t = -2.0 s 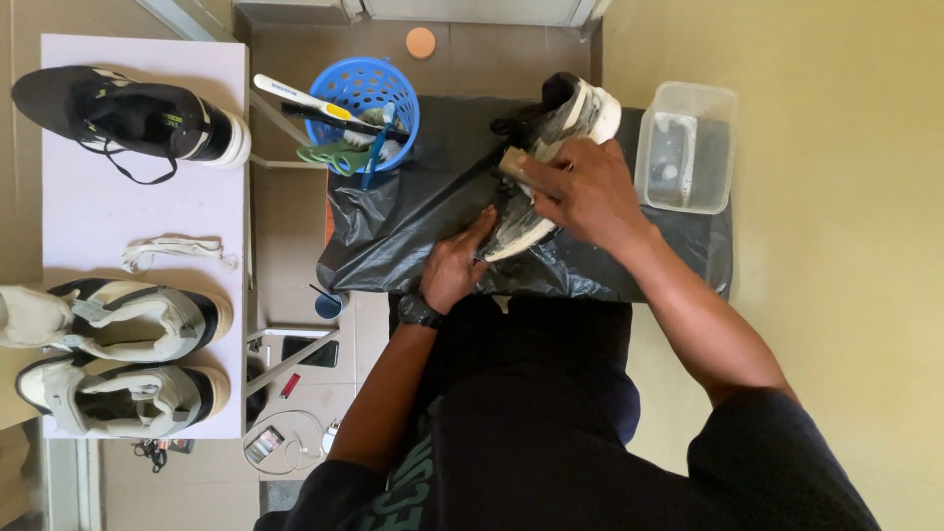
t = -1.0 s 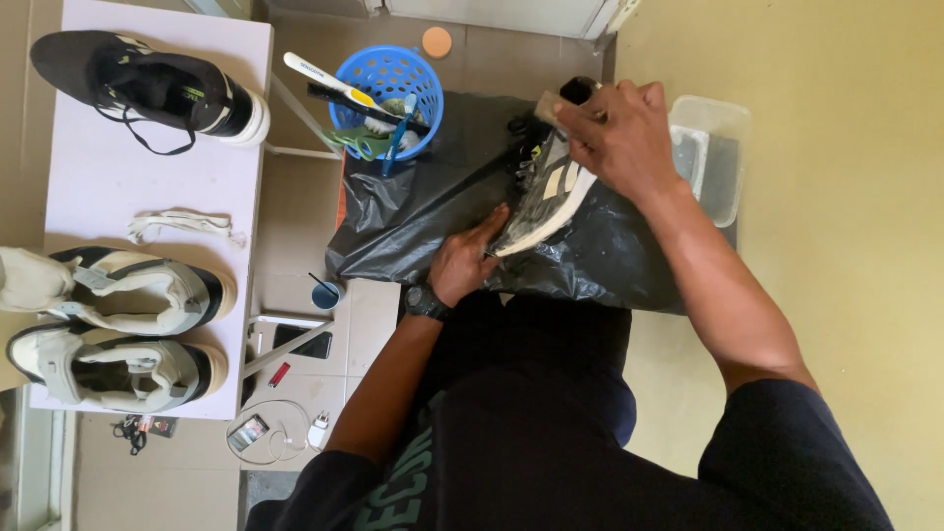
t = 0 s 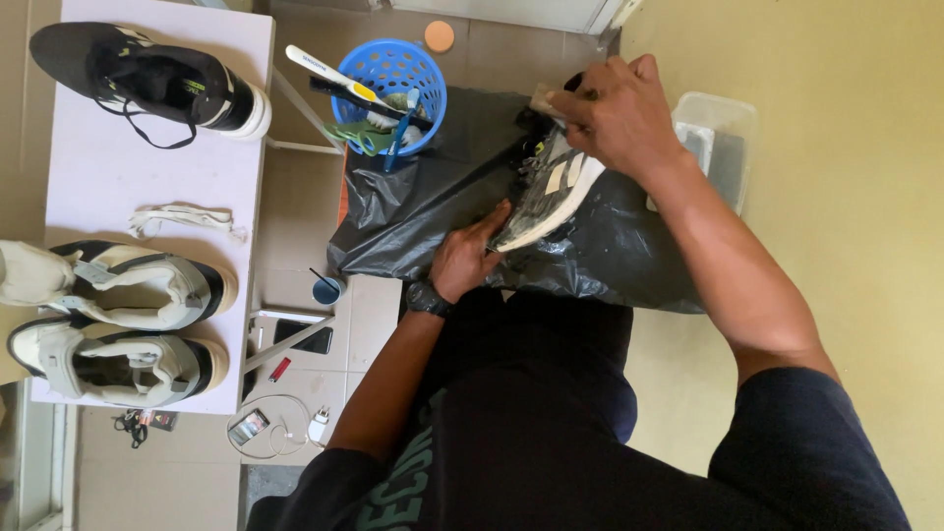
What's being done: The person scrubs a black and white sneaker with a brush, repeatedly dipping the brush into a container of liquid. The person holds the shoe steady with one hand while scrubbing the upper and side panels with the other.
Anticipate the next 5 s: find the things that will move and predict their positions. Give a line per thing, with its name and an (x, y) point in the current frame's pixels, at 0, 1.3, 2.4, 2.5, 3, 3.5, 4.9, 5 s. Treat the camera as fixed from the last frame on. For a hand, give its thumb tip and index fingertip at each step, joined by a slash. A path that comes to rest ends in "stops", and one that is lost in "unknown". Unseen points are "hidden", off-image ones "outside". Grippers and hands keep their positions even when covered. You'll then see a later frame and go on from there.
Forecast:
wooden scrub brush: (558, 105) (528, 156) (570, 161) (552, 187) (515, 218) (619, 109) (494, 230) (507, 226)
black and white sneaker: (558, 168) (561, 170) (562, 166) (567, 163) (571, 161) (566, 166) (576, 160) (579, 162)
left hand: (498, 256)/(507, 203) (500, 256)/(508, 204) (501, 248)/(507, 202) (503, 248)/(509, 202) (504, 254)/(494, 246) (498, 256)/(509, 203) (494, 257)/(479, 255) (503, 257)/(486, 254)
right hand: (572, 122)/(554, 99) (542, 174)/(517, 152) (567, 180)/(570, 157) (551, 205)/(551, 182) (519, 232)/(510, 213) (625, 124)/(628, 99) (502, 251)/(494, 228) (510, 247)/(507, 221)

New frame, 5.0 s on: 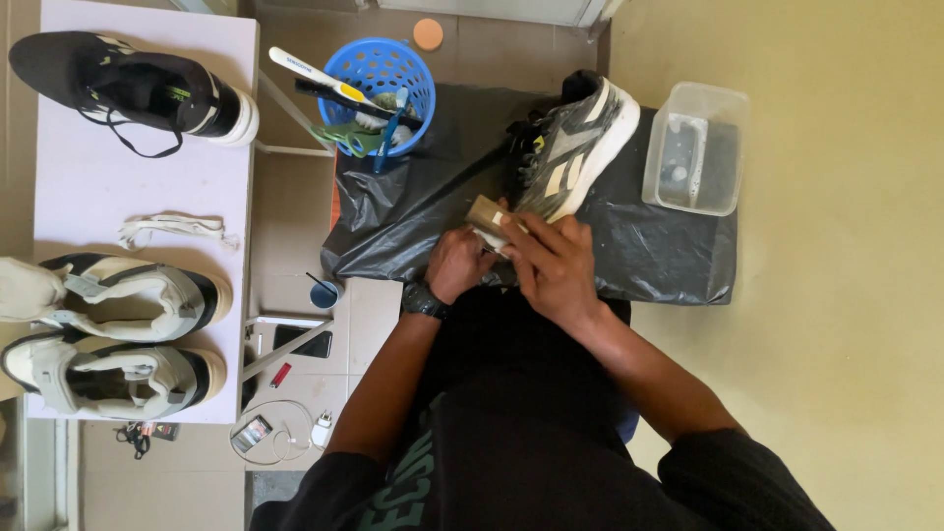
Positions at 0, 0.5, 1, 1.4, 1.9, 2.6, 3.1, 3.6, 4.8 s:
wooden scrub brush: (499, 224) (599, 132) (633, 66) (599, 103) (512, 209) (520, 196) (595, 92) (621, 56) (498, 220)
left hand: (498, 254)/(481, 252) (494, 252)/(509, 201) (494, 255)/(505, 202) (493, 254)/(503, 201) (503, 250)/(502, 221) (503, 249)/(505, 208) (496, 253)/(503, 202) (498, 256)/(504, 202) (495, 255)/(489, 243)
right hand: (503, 245)/(498, 219) (605, 150)/(605, 129) (643, 74)/(635, 52) (607, 120)/(605, 95) (512, 227)/(512, 208) (524, 217)/(524, 191) (608, 113)/(604, 88) (641, 77)/(630, 46) (509, 237)/(498, 219)

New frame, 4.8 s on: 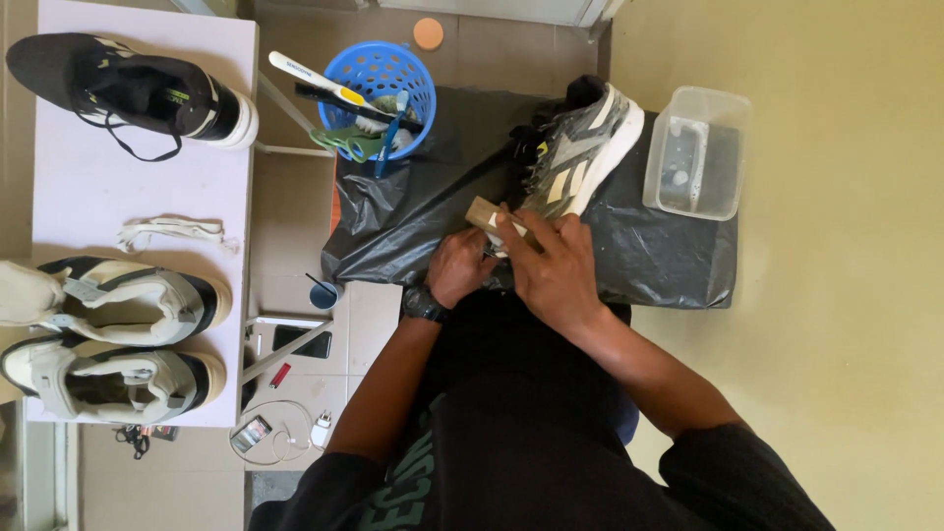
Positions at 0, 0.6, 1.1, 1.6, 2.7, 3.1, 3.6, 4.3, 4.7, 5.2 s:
wooden scrub brush: (497, 224) (576, 145) (605, 75) (622, 79) (558, 172) (599, 96) (621, 71) (515, 215) (518, 216) (587, 133)
black and white sneaker: (574, 162) (560, 171) (556, 161) (557, 164) (568, 166) (554, 167) (558, 162) (576, 165) (580, 161) (564, 173)
left hand: (494, 257)/(488, 245) (501, 254)/(512, 206) (504, 247)/(503, 204) (499, 251)/(504, 205) (504, 246)/(508, 205) (500, 250)/(503, 205) (497, 252)/(504, 204) (494, 254)/(497, 228) (505, 254)/(501, 234) (505, 248)/(512, 210)
right hand: (508, 241)/(497, 223) (579, 167)/(576, 146) (614, 93)/(610, 66) (628, 98)/(632, 69) (563, 185)/(557, 172) (612, 113)/(602, 92) (631, 90)/(632, 55) (531, 228)/(516, 206) (525, 238)/(520, 212) (593, 149)/(592, 126)

